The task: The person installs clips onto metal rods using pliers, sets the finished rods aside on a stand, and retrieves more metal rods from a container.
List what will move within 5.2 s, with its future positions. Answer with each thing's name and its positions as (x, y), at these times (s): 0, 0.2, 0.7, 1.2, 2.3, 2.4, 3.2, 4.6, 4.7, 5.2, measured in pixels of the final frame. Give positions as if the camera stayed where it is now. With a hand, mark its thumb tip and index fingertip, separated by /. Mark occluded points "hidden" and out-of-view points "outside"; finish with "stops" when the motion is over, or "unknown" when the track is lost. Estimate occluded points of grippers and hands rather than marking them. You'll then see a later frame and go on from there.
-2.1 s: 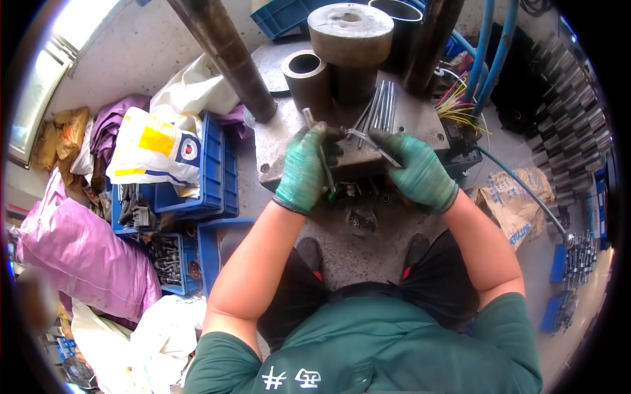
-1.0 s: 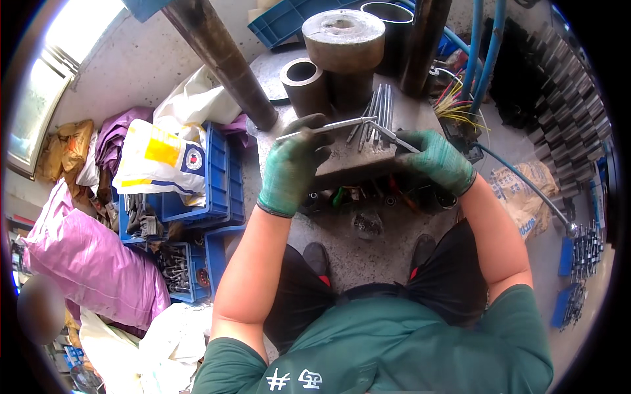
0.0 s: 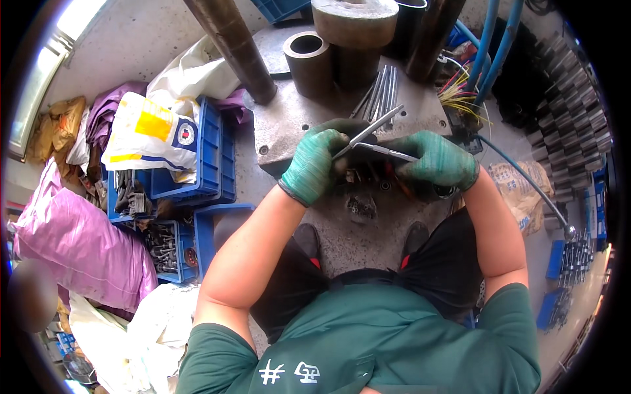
metal pliers: (386, 152) (384, 153) (374, 148) (355, 128) (414, 109) (414, 111) (387, 147) (386, 147) (386, 147) (414, 124)
slim steel rod: (367, 132) (367, 130) (353, 109) (305, 94) (356, 136) (354, 125) (347, 123) (350, 126) (350, 126) (358, 127)
left hand: (343, 139)/(364, 127) (341, 139)/(359, 124) (329, 126)/(351, 110) (312, 104)/(314, 86) (358, 144)/(359, 135) (358, 140)/(359, 132) (356, 138)/(361, 136) (358, 142)/(362, 139) (359, 141)/(362, 139) (347, 132)/(352, 119)
right hand: (405, 171)/(377, 145) (404, 174)/(376, 152) (383, 173)/(366, 157) (373, 126)/(363, 113) (422, 138)/(411, 118) (422, 144)/(411, 119) (415, 157)/(393, 133) (414, 157)/(392, 134) (415, 158)/(393, 135) (422, 146)/(412, 117)

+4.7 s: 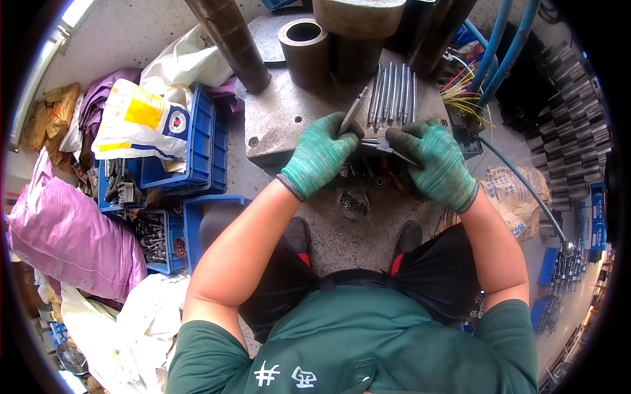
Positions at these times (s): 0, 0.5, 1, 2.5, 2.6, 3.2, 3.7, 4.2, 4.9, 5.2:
metal pliers: (384, 145) (415, 122) (407, 148) (428, 101) (424, 95) (414, 95) (393, 121) (442, 103) (442, 98) (442, 96)
slim steel rod: (346, 120) (354, 122) (367, 141) (311, 97) (287, 89) (270, 95) (267, 102) stops
slim steel rod: (414, 97) (414, 97) (414, 97) (414, 97) (414, 97) (389, 107) (367, 117) (334, 103) (342, 127) (350, 134)
left hand: (354, 137)/(358, 134) (342, 127)/(348, 113) (359, 140)/(365, 132) (312, 102)/(321, 102) (297, 97)/(303, 95) (277, 103)/(278, 94) (368, 116)/(370, 109) (336, 113)/(334, 98) (348, 139)/(341, 121) (347, 142)/(347, 129)
right hand: (414, 158)/(391, 133) (422, 146)/(413, 115) (422, 167)/(404, 138) (422, 118)/(427, 103) (419, 110)/(426, 97) (419, 110)/(426, 92) (381, 138)/(387, 99) (430, 110)/(424, 109) unknown

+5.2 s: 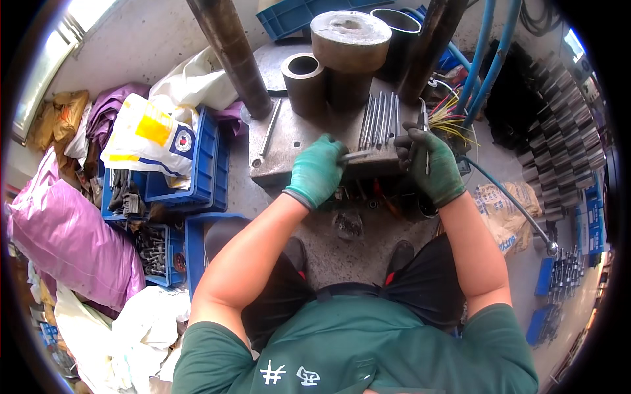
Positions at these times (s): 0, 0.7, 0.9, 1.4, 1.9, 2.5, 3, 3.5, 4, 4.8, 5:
metal pliers: (425, 120) (397, 121) (384, 132) (365, 139) (364, 138) (393, 132) (388, 157) (392, 152) (379, 164) (369, 156) (370, 164)
slim steel rod: (342, 158) (325, 117) (323, 117) (323, 130) (324, 131) (342, 133) (358, 145) (363, 141) (367, 143) (349, 120) (327, 115)
left hand: (340, 165)/(340, 153) (333, 126)/(329, 120) (333, 125)/(332, 121) (335, 126)/(341, 130) (336, 126)/(339, 127) (334, 138)/(339, 134) (352, 147)/(356, 137) (346, 140)/(356, 130) (349, 144)/(361, 137) (325, 124)/(347, 118) (304, 119)/(327, 106)
right hand: (415, 132)/(408, 127) (395, 147)/(389, 127) (386, 162)/(383, 129) (389, 163)/(374, 132) (390, 159)/(373, 131) (399, 153)/(392, 127) (405, 176)/(388, 150) (408, 177)/(388, 151) (395, 188)/(373, 161) (381, 183)/(364, 160) (373, 178)/(366, 158)

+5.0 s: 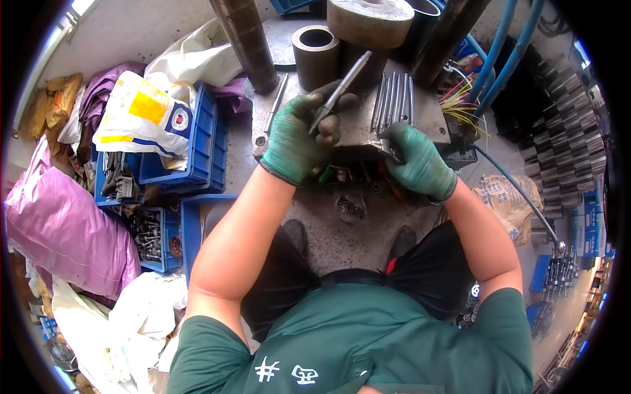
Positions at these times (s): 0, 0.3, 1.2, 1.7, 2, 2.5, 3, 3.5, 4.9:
metal pliers: (385, 147) (356, 144) (339, 140) (377, 127) (401, 106) (392, 113) (370, 129) (369, 130) (406, 134)
slim steel rod: (339, 92) (298, 79) (290, 84) (306, 96) (354, 116) (336, 107) (322, 106) (322, 106) (355, 132)
left hand: (317, 95)/(341, 82) (307, 84)/(312, 66) (297, 91)/(305, 77) (319, 105)/(323, 95) (363, 127)/(364, 123) (349, 116)/(357, 122) (336, 112)/(337, 115) (337, 113)/(338, 117) (344, 131)/(352, 123)
right hand: (387, 161)/(380, 140) (367, 146)/(367, 133) (351, 148)/(354, 133) (364, 137)/(367, 130) (377, 123)/(380, 114) (380, 138)/(376, 113) (398, 145)/(377, 117) (397, 141)/(375, 117) (416, 153)/(399, 127)

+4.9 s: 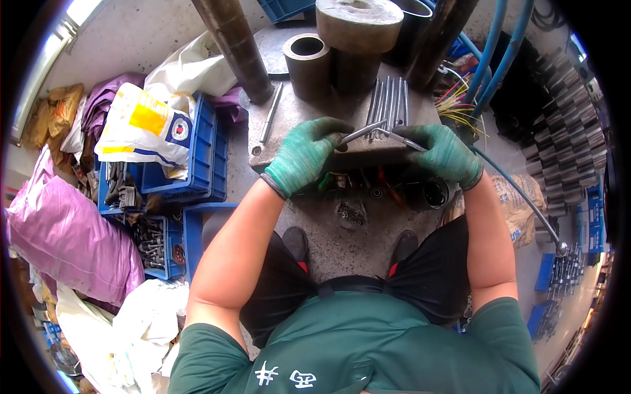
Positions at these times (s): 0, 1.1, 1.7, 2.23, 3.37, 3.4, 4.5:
metal pliers: (401, 139) (378, 143) (410, 106) (415, 97) (437, 108) (438, 109) (399, 116)
slim steel rod: (348, 139) (331, 116) (264, 108) hidden (264, 113) stops
slim steel rod: (406, 105) (406, 105) (406, 105) hidden (342, 142) (346, 147) (327, 101)
left hand: (338, 138)/(347, 129) (331, 121)/(340, 116) (266, 112)/(267, 98) (294, 104)/(290, 91) (347, 147)/(345, 130) (347, 152)/(346, 135) (335, 114)/(334, 109)
right hand: (411, 158)/(394, 132) (386, 166)/(372, 144) (408, 118)/(414, 104) (413, 113)/(416, 104) (421, 119)/(416, 111) (423, 120)/(418, 111) (395, 140)/(387, 124)

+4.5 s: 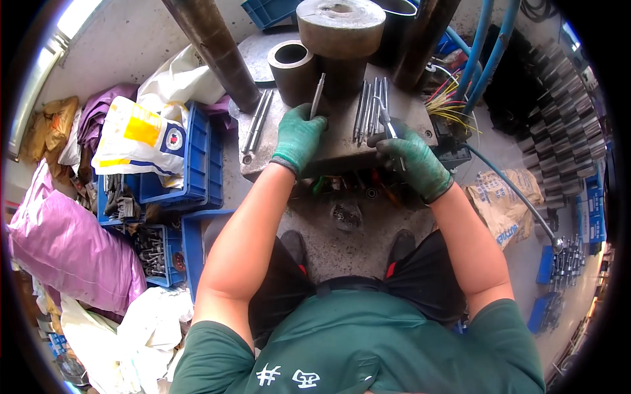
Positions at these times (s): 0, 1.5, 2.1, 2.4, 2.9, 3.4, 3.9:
metal pliers: (385, 118) (361, 135) (399, 120) (405, 123) (395, 138) (376, 151) (367, 153)
slim steel rod: (314, 106) (326, 110) (335, 118) (343, 125) (344, 130) (357, 129) (352, 127)
left hand: (323, 119)/(322, 114) (333, 127)/(334, 122) (327, 125)/(328, 115) (335, 135)/(333, 122) (328, 131)/(336, 125) (332, 135)/(352, 123) (325, 141)/(348, 123)
right hand: (382, 144)/(375, 127) (388, 154)/(370, 127) (403, 138)/(398, 114) (415, 148)/(404, 123) (405, 158)/(393, 130) (389, 172)/(372, 145) (384, 174)/(366, 146)

